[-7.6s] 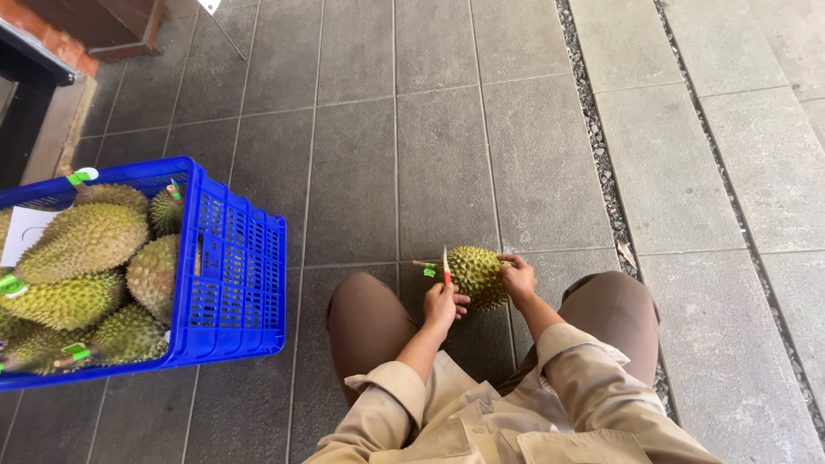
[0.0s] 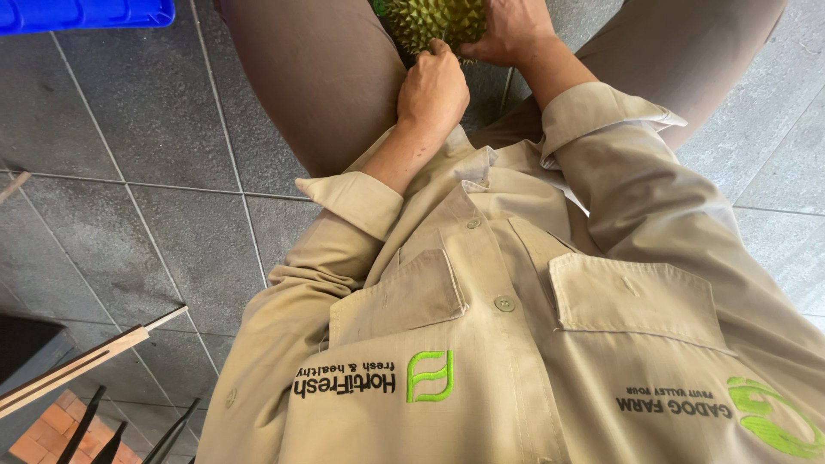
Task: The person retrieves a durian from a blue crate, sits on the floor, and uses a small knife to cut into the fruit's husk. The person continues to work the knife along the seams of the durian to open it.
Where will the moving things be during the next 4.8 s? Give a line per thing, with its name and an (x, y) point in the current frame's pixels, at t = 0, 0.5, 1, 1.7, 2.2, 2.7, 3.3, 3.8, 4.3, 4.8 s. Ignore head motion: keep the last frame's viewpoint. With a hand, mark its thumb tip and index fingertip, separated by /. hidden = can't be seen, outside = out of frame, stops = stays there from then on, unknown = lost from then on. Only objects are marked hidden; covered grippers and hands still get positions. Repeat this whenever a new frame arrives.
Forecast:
spiky green durian: hidden hidden (430, 20) (431, 22) (438, 15) (444, 8) outside stops
left hand: (446, 75)/(428, 40) (457, 54)/(436, 54) (452, 58)/(438, 56) (452, 59)/(445, 64) (443, 64)/(431, 47) (443, 64)/(430, 31) (442, 64)/(429, 31) (445, 58)/(430, 47) (450, 47)/(440, 54) (448, 53)/(436, 60)

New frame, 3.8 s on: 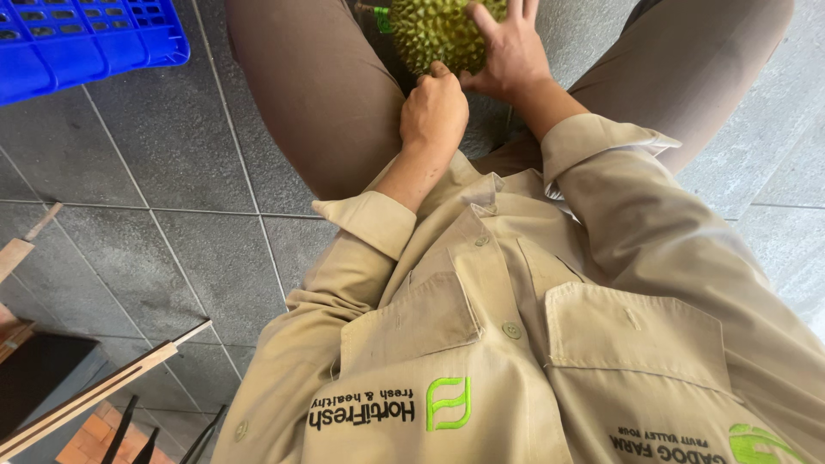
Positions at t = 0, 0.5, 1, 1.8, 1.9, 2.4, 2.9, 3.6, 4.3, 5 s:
left hand: (447, 83)/(432, 73) (452, 73)/(442, 80) (450, 79)/(439, 85) (438, 84)/(434, 65) (440, 83)/(434, 59) (446, 88)/(442, 57) stops

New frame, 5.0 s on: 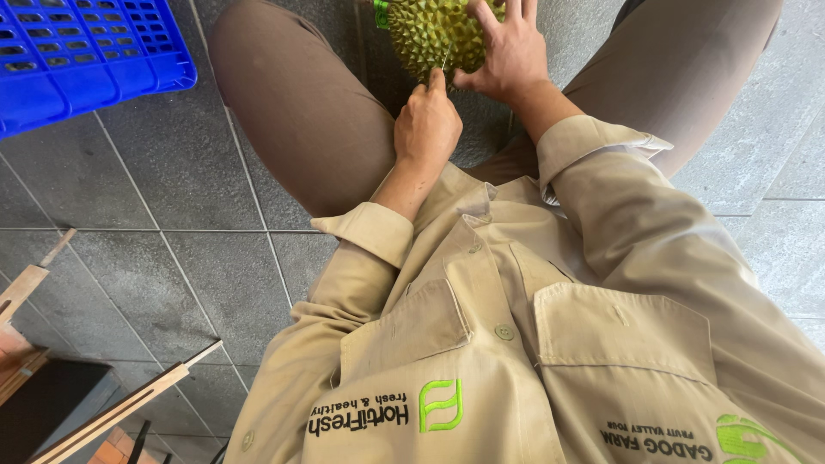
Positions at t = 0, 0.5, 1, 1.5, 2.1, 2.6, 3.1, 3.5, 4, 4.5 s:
spiky green durian: (440, 32) (438, 36) (435, 41) (433, 47) (478, 37) (478, 54) stops
small red-handled knife: (441, 70) (439, 70) hidden hidden hidden (436, 68) (449, 48) stops
left hand: (443, 97)/(434, 68) (442, 99)/(434, 70) (446, 89)/(443, 95) (446, 94)/(443, 101) (480, 104)/(468, 113) (438, 96)/(435, 79) (446, 73)/(444, 44) stops
right hand: (460, 73)/(472, 7) (457, 77)/(467, 4) (448, 84)/(455, 22) (445, 88)/(447, 34) (484, 107)/(484, 32) (481, 116)/(492, 38) (478, 118)/(492, 37) (477, 115)/(496, 37) (476, 106)/(503, 32) (477, 104)/(506, 31)

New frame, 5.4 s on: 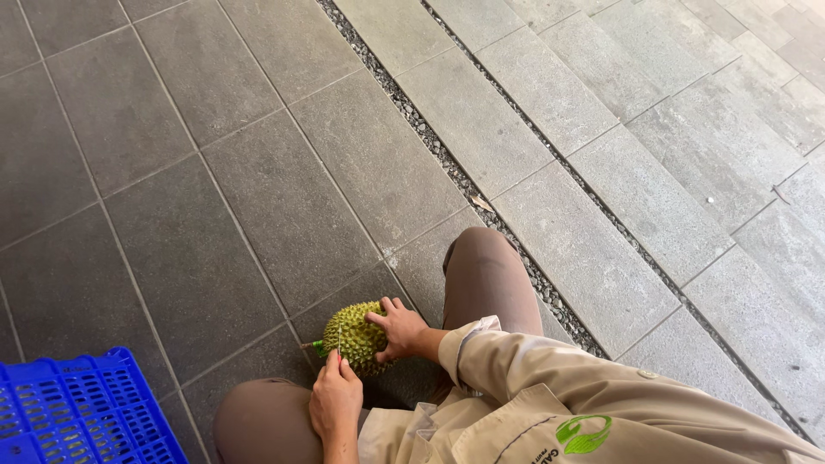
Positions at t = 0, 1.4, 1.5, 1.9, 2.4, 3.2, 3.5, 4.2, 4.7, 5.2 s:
left hand: (344, 363)/(336, 351) (346, 347)/(342, 354) (346, 347)/(342, 354) (346, 344)/(344, 353) (347, 342)/(343, 348) (346, 338)/(344, 347) (347, 341)/(345, 348) (340, 347)/(340, 354) stops
right hand: (380, 361)/(366, 317) (378, 363)/(362, 323) (378, 363)/(362, 324) (378, 363)/(362, 324) (378, 363)/(362, 325) (377, 362)/(361, 324) (377, 364)/(359, 326) (369, 351)/(348, 340) (362, 348)/(348, 337) (360, 342)/(348, 331)

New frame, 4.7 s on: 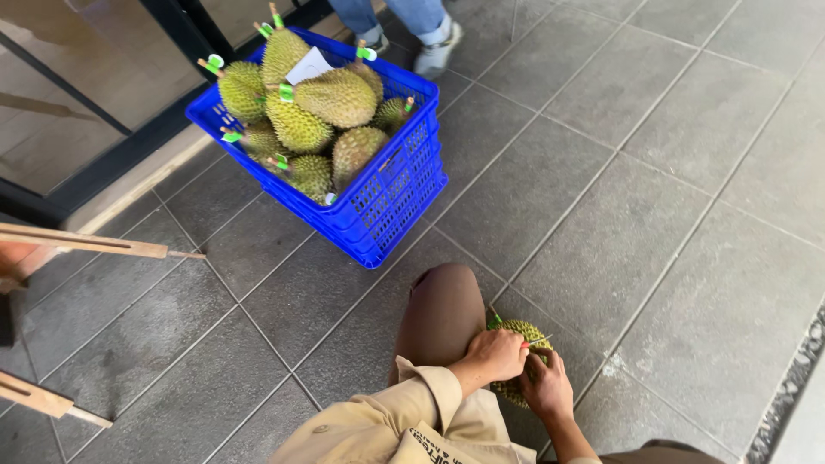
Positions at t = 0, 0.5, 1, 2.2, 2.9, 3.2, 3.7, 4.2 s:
right hand: (521, 370)/(527, 353) (525, 366)/(531, 351) (536, 361)/(545, 353) (539, 362)/(548, 353) (538, 364)/(548, 354) (539, 365)/(548, 355) (536, 364)/(545, 354) (531, 361)/(539, 351)

